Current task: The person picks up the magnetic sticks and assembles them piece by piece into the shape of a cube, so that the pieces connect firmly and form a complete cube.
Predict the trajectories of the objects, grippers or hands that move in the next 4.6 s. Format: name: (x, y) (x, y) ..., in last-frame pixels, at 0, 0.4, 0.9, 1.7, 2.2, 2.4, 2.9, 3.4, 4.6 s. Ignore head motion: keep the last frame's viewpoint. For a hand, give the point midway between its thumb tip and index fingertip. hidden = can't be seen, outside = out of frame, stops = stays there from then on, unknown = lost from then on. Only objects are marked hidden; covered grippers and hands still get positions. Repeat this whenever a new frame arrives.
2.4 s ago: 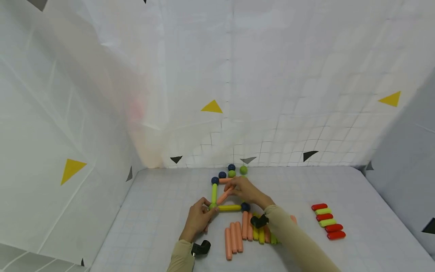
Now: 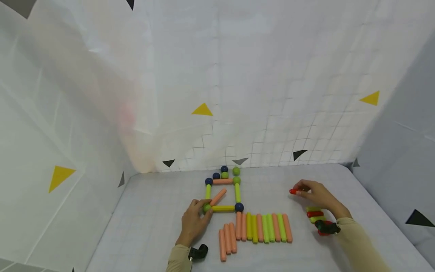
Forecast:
short red magnetic stick: (296, 191) (264, 183) (243, 181) (231, 186) (230, 186) (231, 185) (231, 185) (233, 179) (230, 188)
right hand: (298, 192) (267, 185) (246, 183) (234, 187) (234, 187) (235, 186) (234, 185) (235, 178) (231, 189)

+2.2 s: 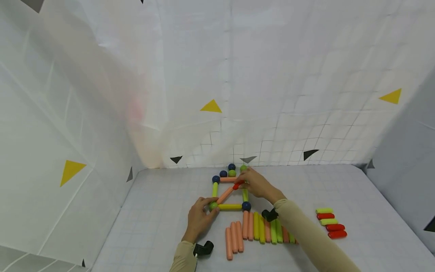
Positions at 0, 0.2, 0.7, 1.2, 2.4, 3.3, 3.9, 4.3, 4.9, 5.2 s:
right hand: (242, 186) (242, 185) (242, 184) (242, 177) (239, 187) (236, 190) (239, 183) (244, 201) (252, 209) (253, 212)

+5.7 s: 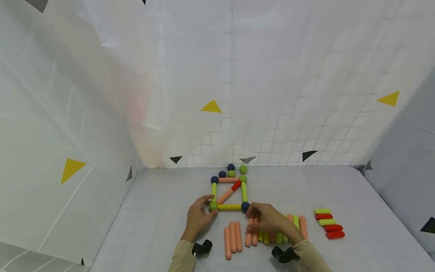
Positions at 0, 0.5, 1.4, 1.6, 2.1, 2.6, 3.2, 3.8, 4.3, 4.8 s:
long pink magnetic stick: (249, 233) (247, 238) (232, 193) (221, 194) (213, 196) stops
right hand: (252, 224) (252, 229) (236, 190) (225, 188) (215, 193) (231, 172) (224, 173) (225, 173) (223, 166) (221, 178)

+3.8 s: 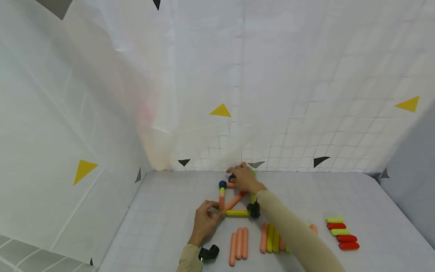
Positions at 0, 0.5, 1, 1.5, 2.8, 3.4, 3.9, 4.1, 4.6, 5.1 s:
dark blue magnetic ball: (232, 178) (228, 172) (225, 184) (222, 190) stops
long pink magnetic stick: (245, 243) (245, 243) (245, 243) (245, 243) (245, 243) (245, 243) (245, 243) (245, 243) (250, 250) (254, 255)
right hand: (233, 177) (231, 170) (229, 182) (226, 189) (254, 181) (248, 224) (236, 244) (240, 245) (240, 249) (241, 246)

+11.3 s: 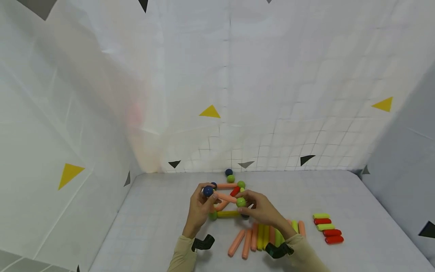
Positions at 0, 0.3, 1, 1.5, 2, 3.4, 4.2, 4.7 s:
green magnetic ball: (241, 202) (245, 190) stops
long pink magnetic stick: (237, 243) (237, 243) (237, 243) (235, 243) (240, 222) (247, 203) stops
right hand: (241, 204) (244, 192) (248, 197) (235, 241) (241, 222) (251, 203) (255, 205) (313, 206)

